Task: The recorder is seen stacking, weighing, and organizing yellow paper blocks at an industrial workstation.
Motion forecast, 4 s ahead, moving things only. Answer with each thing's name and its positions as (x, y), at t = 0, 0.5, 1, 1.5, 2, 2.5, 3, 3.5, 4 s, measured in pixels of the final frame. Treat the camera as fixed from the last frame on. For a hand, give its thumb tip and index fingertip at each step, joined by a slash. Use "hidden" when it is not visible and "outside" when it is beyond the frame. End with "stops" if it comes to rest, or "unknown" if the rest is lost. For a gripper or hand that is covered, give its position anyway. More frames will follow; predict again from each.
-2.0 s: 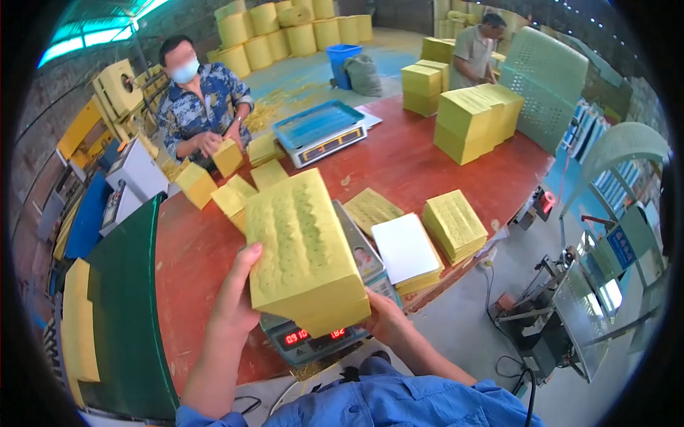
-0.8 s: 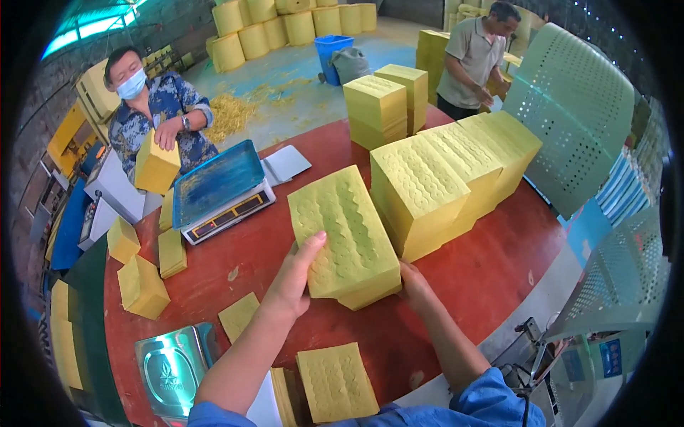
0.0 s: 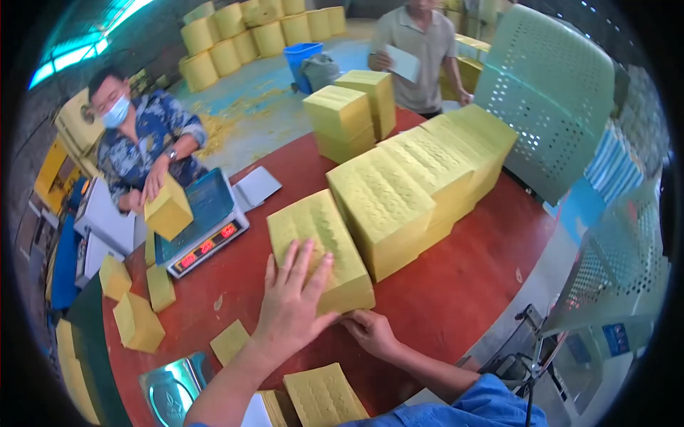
tall yellow paper stack: (318, 251) (323, 243) (330, 236) (313, 252) (306, 224) (316, 213) (340, 242) (340, 242) hidden
tall yellow paper stack: (381, 211) (381, 211) (381, 211) (370, 218) (362, 192) (372, 179) (356, 198) (356, 198) hidden
tall yellow paper stack: (425, 187) (425, 187) (425, 187) (427, 187) (412, 158) (412, 153) (415, 226) hidden hidden
tall yellow paper stack: (455, 164) (455, 164) (455, 164) (463, 166) (443, 139) (439, 136) (453, 206) hidden hidden
tall yellow paper stack: (483, 147) (483, 147) (483, 147) (493, 151) (469, 123) (464, 120) (488, 186) hidden hidden
left hand: (338, 312)/(333, 255) (331, 287)/(336, 241) (327, 292)/(286, 261) (340, 307)/(330, 287) (345, 275)/(334, 260) (346, 262)/(315, 245) outside unknown
right hand: (347, 324)/(347, 320) (353, 305)/(351, 301) (425, 295)/(424, 289) (508, 169)/(497, 164) (482, 144)/(470, 141) (474, 153)/(464, 148) (387, 325)/(379, 334) unknown

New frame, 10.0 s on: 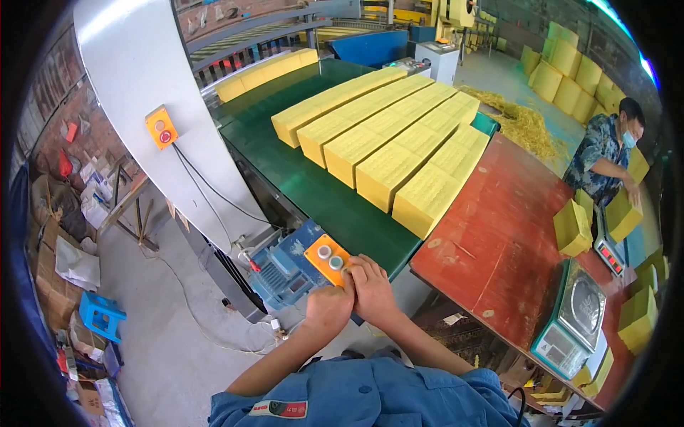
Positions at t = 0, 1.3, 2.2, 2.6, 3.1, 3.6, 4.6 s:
yellow paper block: (419, 211) (461, 221) (480, 293) (470, 307) (586, 327) (602, 300) (594, 311)
yellow paper block: (438, 187) (438, 187) (438, 187) (438, 187) (438, 187) (438, 187) (476, 191)
left hand: (343, 296)/(343, 273) (445, 242)/(454, 222) (469, 310)/(480, 286) (467, 324)/(482, 299) (567, 317)/(568, 302) (568, 300)/(582, 304) (478, 200)/(473, 181)
right hand: (347, 280)/(351, 269) (461, 244)/(471, 221) (486, 322)/(495, 307) (465, 337)/(459, 325) (583, 362)/(587, 346) (601, 307)/(609, 292) (471, 178)/(473, 167)

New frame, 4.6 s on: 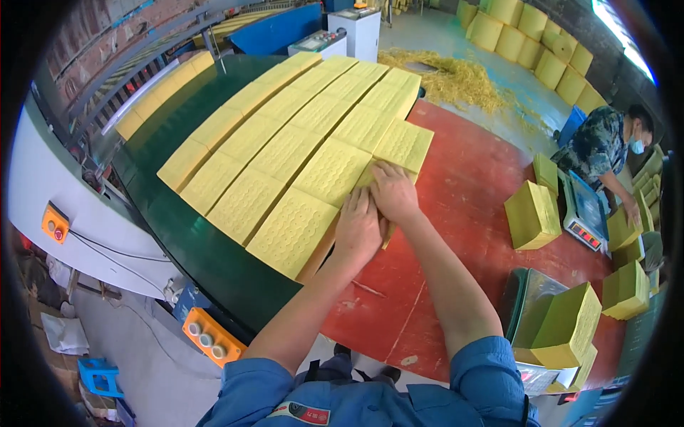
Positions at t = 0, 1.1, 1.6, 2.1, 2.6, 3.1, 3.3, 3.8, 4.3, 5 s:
yellow paper block: (559, 326) (559, 326) (559, 326) (559, 326) (559, 326) (559, 326) (559, 326) (551, 341) (556, 323) (555, 320)
yellow paper block: (383, 197) (434, 352) (428, 357) (439, 382) (614, 317) (608, 317) (607, 320) (594, 305) (599, 287) (602, 298)
left hand: (383, 215)/(372, 190) (395, 363)/(375, 336) (398, 367)/(401, 349) (401, 391)/(405, 365) (621, 292)/(599, 285) (614, 290)/(590, 285) (614, 290)/(591, 287) (569, 298)/(569, 288) (576, 291)/(570, 275) (525, 376)/(530, 373)
right hand: (372, 184)/(374, 167) (452, 353)/(464, 353) (440, 372)/(450, 364) (455, 401)/(457, 365) (626, 324)/(610, 307) (618, 322)/(601, 309) (616, 324)/(599, 311) (597, 325)/(586, 305) (595, 304)/(580, 289) (561, 393)/(562, 373)

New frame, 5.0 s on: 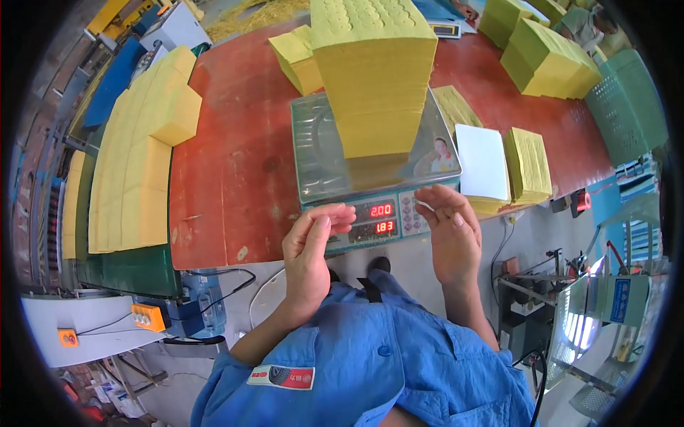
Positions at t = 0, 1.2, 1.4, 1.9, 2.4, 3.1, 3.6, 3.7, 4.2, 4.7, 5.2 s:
yellow paper block: (378, 128) (378, 128) (378, 128) (378, 128) (378, 128) (378, 128) (378, 128) (378, 128) (378, 128) (378, 128) (382, 176)
yellow paper block: (374, 59) (374, 59) (374, 59) (374, 59) (374, 59) (374, 59) (374, 59) (374, 59) (374, 59) (374, 59) (372, 93)
thin bunch of yellow embossed sheets: hidden (363, 12) (361, 12) outside (493, 158) (520, 163) (532, 155) stops
left hand: (321, 217)/(341, 209) (341, 58)/(342, 39) (336, 51)/(337, 39) (326, 27)/(325, 23) (472, 205)/(473, 173) (508, 175)/(513, 153) (510, 177)/(519, 159) (466, 174)/(477, 154) (280, 170)/(279, 157) (290, 39)/(315, 35) (336, 122)/(341, 110)
right hand: (455, 217)/(437, 187) (426, 49)/(420, 34) (421, 38)/(419, 30) (478, 16)/(460, 6) (511, 199)/(512, 179) (537, 177)/(541, 162) (540, 168)/(544, 154) (527, 165)/(532, 149) (435, 165)/(437, 143) (442, 72)/(439, 58) (421, 121)/(410, 104)

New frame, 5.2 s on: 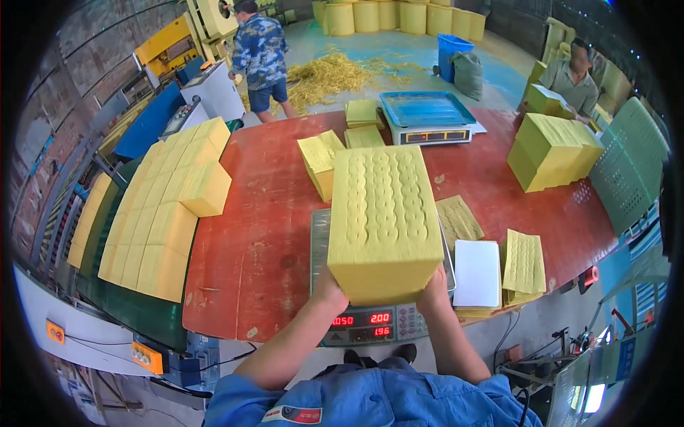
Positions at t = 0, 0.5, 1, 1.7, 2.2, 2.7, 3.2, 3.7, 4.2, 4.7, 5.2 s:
yellow paper block: (385, 290) (387, 292) (413, 289) (591, 239) (618, 221) (605, 218) (600, 199) (602, 192) stops
yellow paper block: (383, 219) (374, 228) (370, 244) (579, 217) (614, 198) (606, 194) (605, 177) (606, 171) stops
left hand: (350, 242)/(356, 227) (325, 196)/(352, 193) (328, 231)/(347, 224) (576, 216)/(566, 216) (609, 230)/(615, 191) (594, 219)/(610, 205) unknown
right hand: (423, 246)/(416, 226) (417, 304)/(416, 294) (417, 304)/(405, 299) (576, 252)/(567, 251) (587, 266)/(591, 262) (574, 243)/(578, 242) (589, 211)/(593, 213) (591, 206)/(594, 208) (590, 230)/(591, 228) (500, 313)/(494, 312) (233, 345)/(225, 344)

